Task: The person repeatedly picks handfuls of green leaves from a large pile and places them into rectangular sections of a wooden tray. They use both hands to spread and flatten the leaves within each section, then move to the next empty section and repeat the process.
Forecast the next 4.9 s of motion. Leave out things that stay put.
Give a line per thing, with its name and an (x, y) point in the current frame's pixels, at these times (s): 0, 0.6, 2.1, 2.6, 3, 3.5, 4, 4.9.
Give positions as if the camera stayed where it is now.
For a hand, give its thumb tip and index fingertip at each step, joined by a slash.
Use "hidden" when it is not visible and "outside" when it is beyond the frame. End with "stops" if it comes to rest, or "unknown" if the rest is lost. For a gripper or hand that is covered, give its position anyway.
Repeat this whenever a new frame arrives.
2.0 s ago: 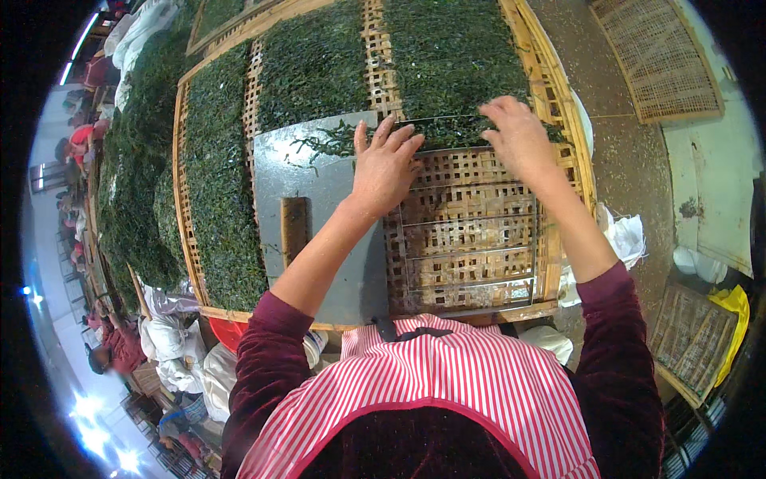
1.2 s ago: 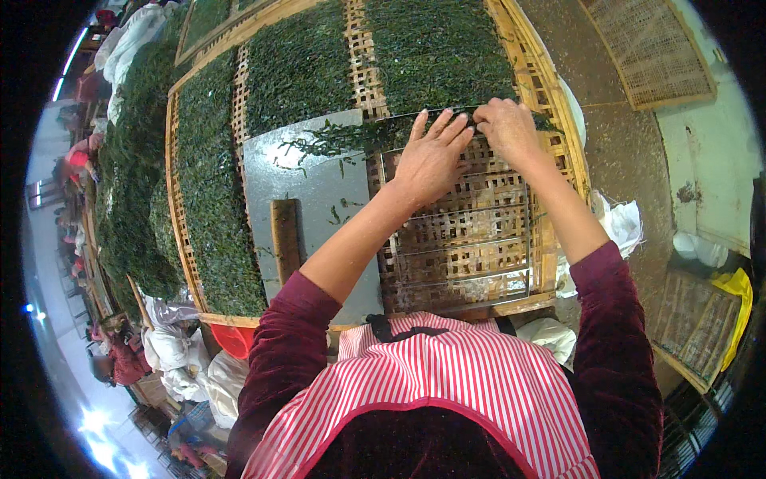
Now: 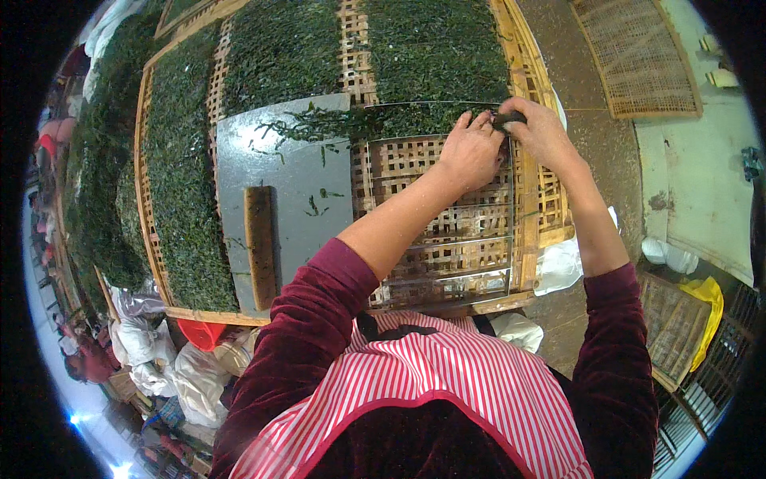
wooden press block with handle: (260, 245) (260, 245) (260, 245) (260, 245) (260, 245) (260, 245) (295, 264) (420, 114)
bunch of long green leaves: (421, 120) (406, 120) (436, 108) (405, 121) (410, 127) (410, 127) (410, 127) hidden
left hand: (495, 156)/(494, 133) (482, 154)/(485, 123) (433, 118)/(422, 93) (399, 156)/(395, 123) (380, 152)/(387, 119) (260, 177)/(238, 150) (290, 288)/(274, 269) (364, 173)/(362, 140)
right hand: (516, 128)/(510, 110) (496, 120)/(491, 103) (470, 121)/(465, 86) (413, 117)/(412, 106) (440, 119)/(432, 108) (292, 224)/(282, 220) (298, 248)/(293, 232) (455, 117)/(452, 103)

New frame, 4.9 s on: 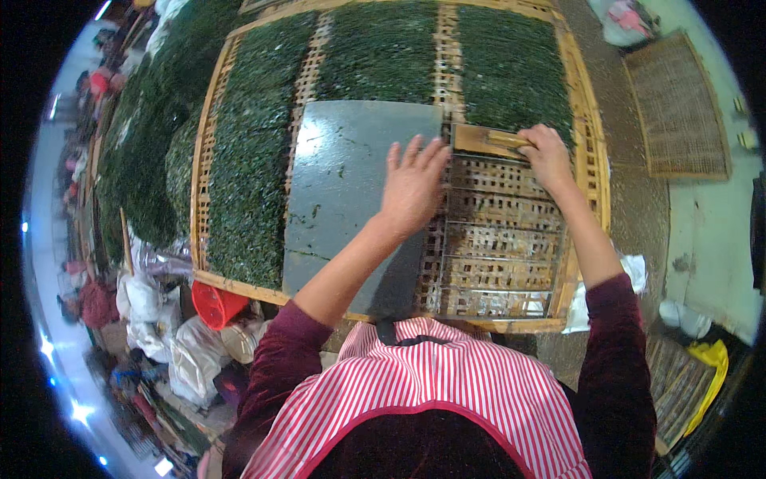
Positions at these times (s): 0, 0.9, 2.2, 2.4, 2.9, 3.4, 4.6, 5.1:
bunch of long green leaves: hidden hidden (76, 182) (81, 180) (140, 184) (116, 150) (159, 160) (187, 185)
left hand: (439, 182)/(444, 152) (175, 214)/(154, 191) (56, 195)/(49, 187) (57, 200)/(50, 189) (113, 188)/(115, 176) (107, 191)/(103, 183) (120, 186)/(120, 182) (135, 211)/(146, 194)
right hand: (523, 149)/(522, 136) (343, 176)/(348, 163) (104, 195)/(99, 164) (78, 213)/(70, 187) (99, 201)/(104, 204) (83, 183)/(86, 189) (115, 185)/(124, 188) (128, 199)/(137, 203)

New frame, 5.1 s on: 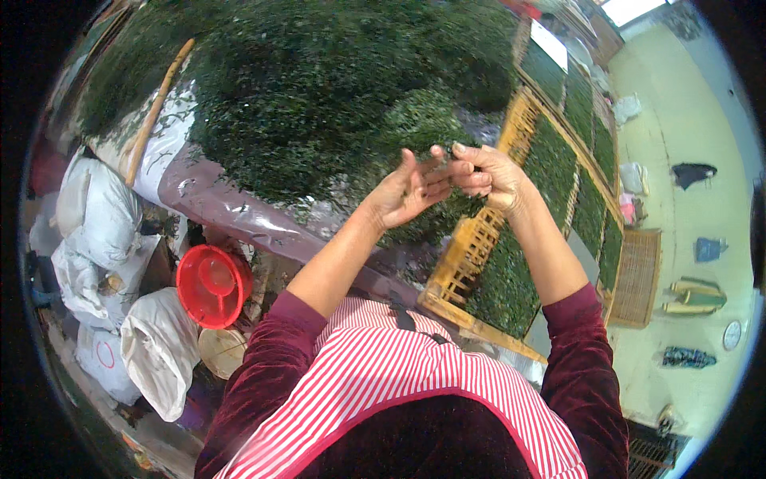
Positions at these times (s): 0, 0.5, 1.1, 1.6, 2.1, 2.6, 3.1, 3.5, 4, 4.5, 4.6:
bunch of long green leaves: (452, 186) (526, 293) (605, 289) (583, 294) (591, 302) stops
small handful of chopped green leaves: hidden hidden hidden hidden hidden hidden hidden hidden (408, 166) (557, 165) (581, 189)
left hand: (402, 149)/(448, 158) (508, 238)/(511, 240) (602, 251)/(605, 257) (580, 268)/(581, 273) (589, 310)/(593, 299) (577, 313)/(588, 302) (593, 310)/(602, 295) (480, 208)/(476, 191) (409, 172)/(409, 160) (559, 162)/(564, 148) (582, 188)/(589, 175)
right hand: (457, 144)/(440, 155) (548, 313)/(548, 319) (612, 305)/(610, 309) (591, 306)/(588, 302) (595, 310)/(591, 306) (599, 314)/(600, 310) (603, 308)/(603, 302) (601, 300)/(599, 296) (593, 297)/(592, 292) (588, 297)/(585, 291) (589, 295)/(586, 288)

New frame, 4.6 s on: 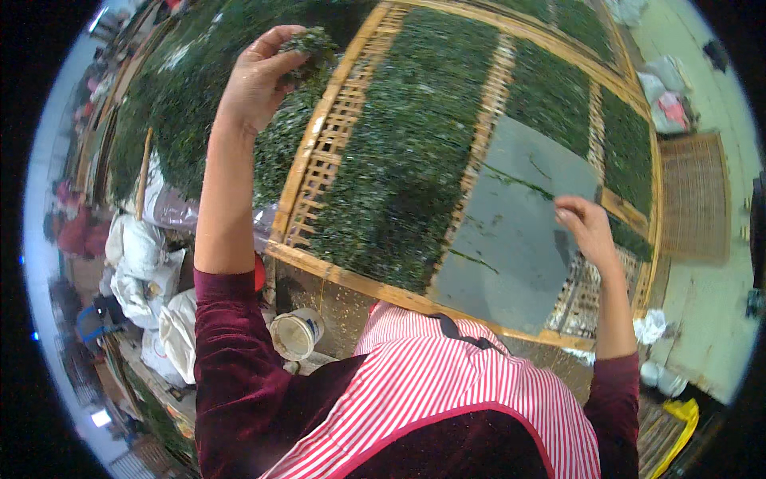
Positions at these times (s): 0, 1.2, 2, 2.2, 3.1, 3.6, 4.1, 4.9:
bunch of long green leaves: (625, 237) (612, 228) (606, 227) (606, 226) (601, 228) (599, 227) (603, 226) (619, 233)
small handful of chopped green leaves: (310, 55) (608, 225) (603, 224) (606, 224) hidden hidden hidden hidden
left hand: (304, 55)/(306, 34) (584, 237)/(597, 229) (582, 240)/(591, 226) (576, 236)/(586, 223) (618, 267)/(628, 246) (620, 266)/(627, 250) (618, 272)/(623, 255) (562, 229)/(560, 217)
right hand: (564, 214)/(559, 204) (613, 246)/(617, 230) (607, 248)/(614, 229) (608, 243)/(614, 228) (632, 261)/(641, 239) (645, 257)/(644, 239) (632, 249)/(637, 235) (580, 224)/(585, 207)

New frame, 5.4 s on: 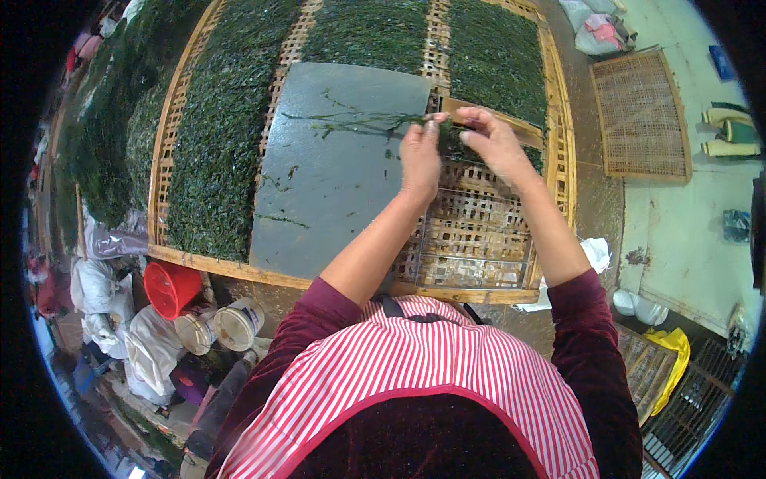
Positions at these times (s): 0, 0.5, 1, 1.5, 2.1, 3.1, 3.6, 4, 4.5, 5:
bunch of long green leaves: (455, 140) (477, 148) (473, 147) (466, 144) (466, 150) (471, 146) (471, 146) (491, 150) (503, 148) (503, 148)
left hand: (437, 126)/(445, 124) (444, 190)/(451, 160) (445, 175)/(451, 148) (418, 158)/(437, 126) (365, 168)/(379, 135) (355, 169)/(364, 139) (355, 168)/(366, 139) (391, 169)/(407, 142) (424, 167)/(433, 151) (436, 173)/(447, 148)
right hand: (462, 136)/(457, 118) (503, 146)/(506, 145) (491, 147)/(488, 138) (474, 140)/(470, 132) (459, 139)/(463, 131) (484, 137)/(482, 132) (446, 135)/(455, 124) (469, 163)/(460, 153) (493, 156)/(490, 144) (502, 174)/(495, 160)

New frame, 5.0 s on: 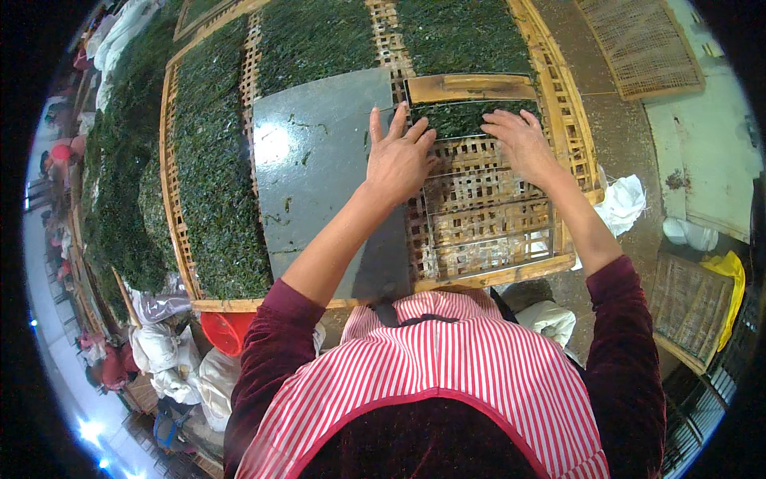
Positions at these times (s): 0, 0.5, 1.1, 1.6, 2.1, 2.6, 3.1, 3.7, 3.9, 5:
wooden press block with handle: (472, 89) (471, 88) (463, 121) (457, 123) (435, 124) stops
bunch of long green leaves: hidden hidden hidden hidden hidden hidden (101, 258) (134, 267) stops
left hand: (430, 158)/(433, 130) (439, 153)/(445, 122) (411, 166)/(414, 135) (422, 167)/(423, 134) (171, 223)/(156, 211) (146, 237)/(130, 229) (82, 266)/(76, 263) (118, 272)/(110, 266) (121, 275)/(113, 269) (122, 270)/(115, 262)
right hand: (501, 137)/(488, 125) (531, 92)/(525, 75) (498, 119)/(493, 109) (498, 122)/(492, 110) (515, 130)/(517, 123) (230, 200)/(234, 195) (218, 170)/(219, 165) (226, 116)/(221, 120) (225, 109)/(217, 113) (177, 115)/(180, 109)

